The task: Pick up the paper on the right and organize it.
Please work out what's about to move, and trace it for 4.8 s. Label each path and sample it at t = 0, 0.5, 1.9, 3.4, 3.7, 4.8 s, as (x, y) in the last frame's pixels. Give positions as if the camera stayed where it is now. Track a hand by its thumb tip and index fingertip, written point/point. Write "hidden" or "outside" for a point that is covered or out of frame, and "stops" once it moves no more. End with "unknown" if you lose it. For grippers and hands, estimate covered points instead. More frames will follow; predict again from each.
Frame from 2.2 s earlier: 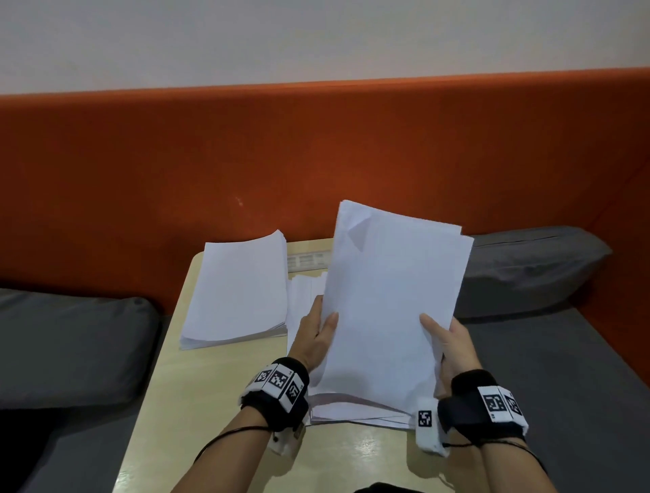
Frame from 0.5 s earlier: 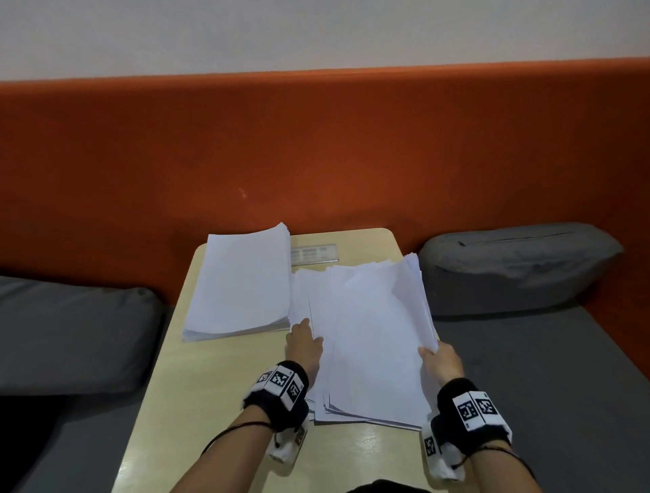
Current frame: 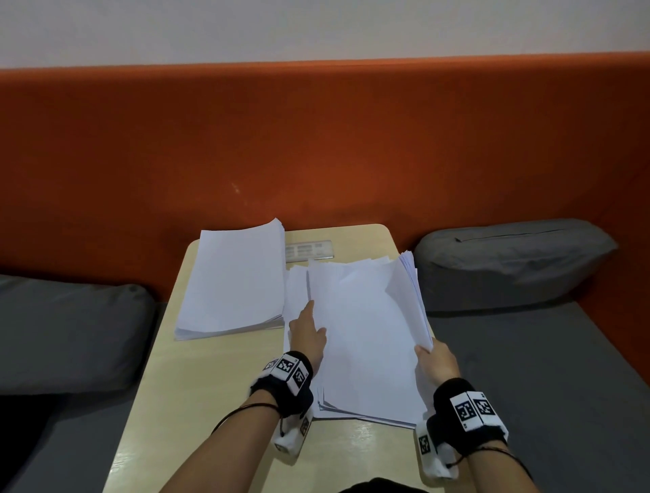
sheaf of white paper: (370, 337) (375, 338) (392, 257) (374, 300) (379, 266) (384, 331)
left hand: (320, 327)/(309, 301) (332, 334)/(322, 299) (343, 275)/(347, 270) (333, 258)/(308, 236) (317, 263)/(312, 243) (312, 332)/(307, 319)
right hand: (420, 349)/(421, 347) (419, 348)/(420, 347) (417, 282)/(421, 273) (450, 257)/(442, 236) (418, 269)/(418, 258) (428, 359)/(430, 357)

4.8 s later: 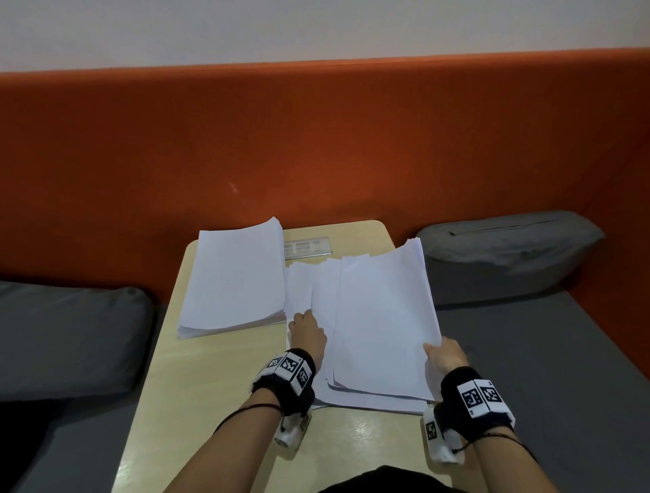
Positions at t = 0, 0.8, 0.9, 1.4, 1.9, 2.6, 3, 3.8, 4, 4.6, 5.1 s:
sheaf of white paper: (384, 323) (364, 324) (366, 322) (382, 263) (373, 283) (370, 286) (397, 304) (376, 335) (378, 334) (390, 325) (383, 302)
left hand: (314, 326)/(309, 314) (328, 318)/(309, 313) (337, 328)/(314, 309) (322, 285)/(325, 268) (317, 242)/(313, 227) (307, 258)/(326, 262) (315, 325)/(308, 319) (318, 325)/(321, 321) (308, 326)/(311, 318) (320, 321)/(322, 318) (343, 305)/(344, 288)
right hand: (427, 347)/(429, 347) (408, 350)/(404, 347) (405, 346)/(399, 343) (414, 292)/(416, 278) (414, 261)/(411, 259) (398, 290)/(399, 278) (430, 319)/(432, 319) (421, 342)/(426, 344) (421, 343)/(425, 344) (426, 340)/(426, 342) (409, 319)/(415, 311)

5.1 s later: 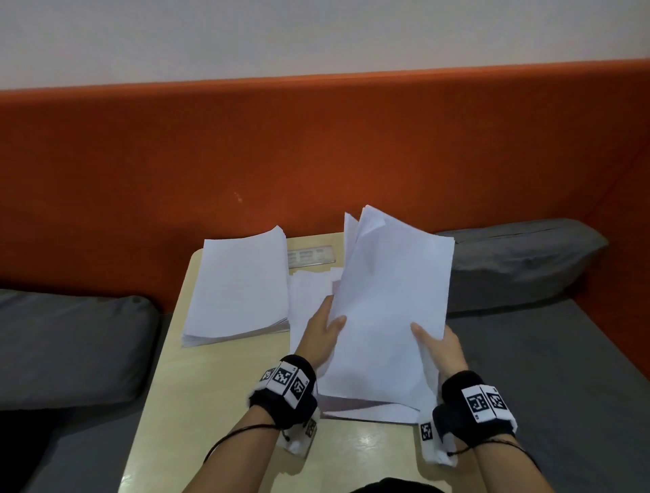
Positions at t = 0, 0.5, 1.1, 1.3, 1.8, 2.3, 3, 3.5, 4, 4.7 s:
sheaf of white paper: (387, 310) (369, 273) (375, 296) (374, 292) (411, 318) (405, 314) (363, 331) (376, 320) (370, 247) (371, 283)
left hand: (347, 313)/(347, 296) (323, 277)/(315, 263) (326, 253)/(325, 245) (331, 293)/(333, 288) (308, 334)/(292, 316) (302, 344)/(297, 343) (323, 336)/(313, 323) (336, 335)/(336, 305) (327, 281)/(313, 257) (331, 321)/(327, 310)
right hand: (413, 327)/(418, 319) (401, 292)/(400, 284) (407, 278)/(410, 269) (401, 311)/(401, 301) (448, 325)/(448, 326) (436, 319)/(435, 321) (411, 331)/(414, 324) (418, 327)/(430, 317) (410, 272)/(421, 259) (397, 322)/(399, 317)

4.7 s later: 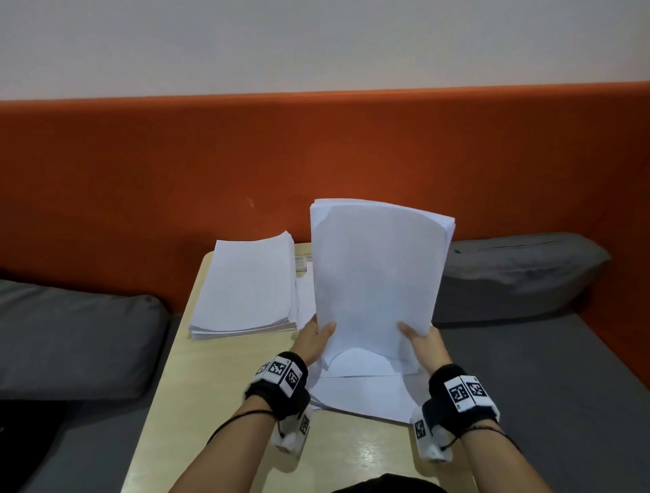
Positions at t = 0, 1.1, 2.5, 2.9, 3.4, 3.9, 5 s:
sheaf of white paper: (376, 285) (353, 312) (379, 282) (373, 289) (405, 304) (376, 336) (377, 333)
left hand: (336, 319)/(332, 310) (318, 325)/(303, 314) (305, 232)/(316, 240) (320, 288)/(326, 279) (319, 333)/(308, 322) (326, 348)/(326, 350) (342, 351)/(329, 351)
right hand: (400, 323)/(402, 318) (385, 328)/(394, 311) (430, 250)/(425, 254) (393, 317)/(395, 308) (432, 323)/(434, 323) (417, 347)/(423, 345) (414, 341)/(413, 335)

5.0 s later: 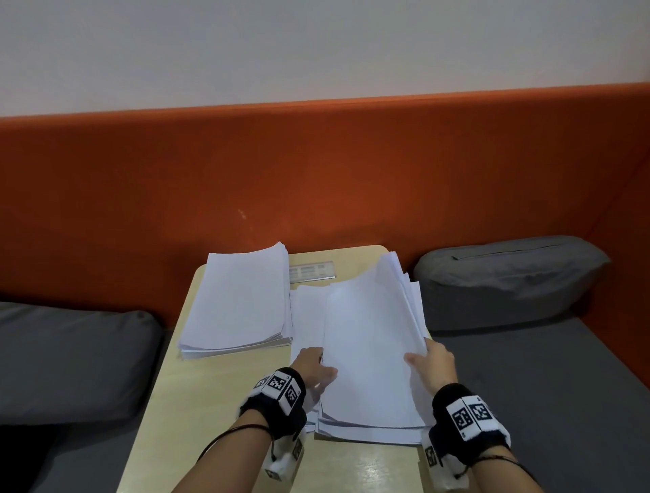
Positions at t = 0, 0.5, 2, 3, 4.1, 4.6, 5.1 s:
sheaf of white paper: (373, 348) (372, 288) (386, 359) (374, 366) (375, 323) (372, 306) (370, 315)
left hand: (337, 368)/(324, 368) (340, 303)/(336, 294) (314, 360)/(313, 360) (319, 368)/(310, 364) (333, 307)/(328, 291) (323, 283)/(305, 261) (320, 284)/(311, 277)
right hand: (412, 356)/(411, 349) (407, 312)/(408, 294) (426, 365)/(430, 364) (418, 364)/(416, 364) (417, 319)/(422, 288) (403, 293)/(418, 271) (401, 308)/(409, 290)

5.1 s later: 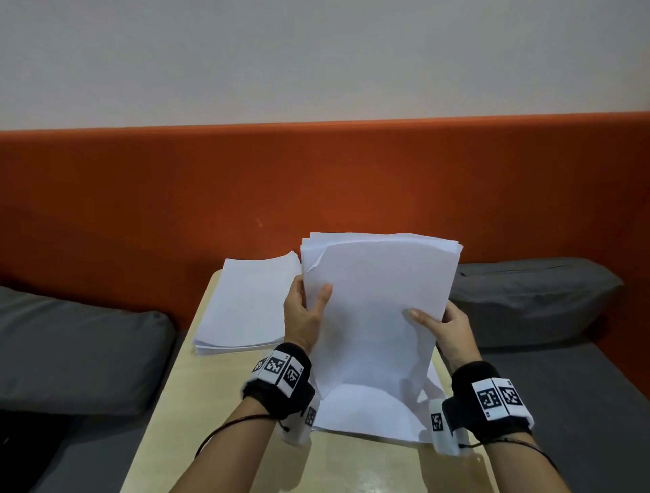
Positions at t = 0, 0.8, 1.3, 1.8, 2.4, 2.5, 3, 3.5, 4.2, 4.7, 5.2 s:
sheaf of white paper: (376, 315) (401, 313) (375, 362) (384, 345) (390, 266) (381, 304) (374, 307) (371, 342) (366, 350) (365, 350) (370, 329)
left hand: (330, 283)/(322, 277) (323, 356)/(320, 348) (325, 362)/(325, 368) (339, 350)/(342, 321) (334, 274)/(328, 258) (332, 273)/(322, 258) (323, 268)/(321, 263) (318, 344)/(308, 334) (331, 379)/(309, 350) (331, 380)/(307, 350) (341, 330)/(327, 315)
right hand: (405, 310)/(414, 295) (441, 336)/(440, 337) (416, 369)/(424, 370) (412, 363)/(423, 366) (420, 288)/(423, 280) (416, 293)/(420, 285) (404, 294)/(410, 285) (402, 359)/(403, 356) (396, 368)/(396, 363) (397, 370)/(393, 347) (412, 344)/(409, 330)

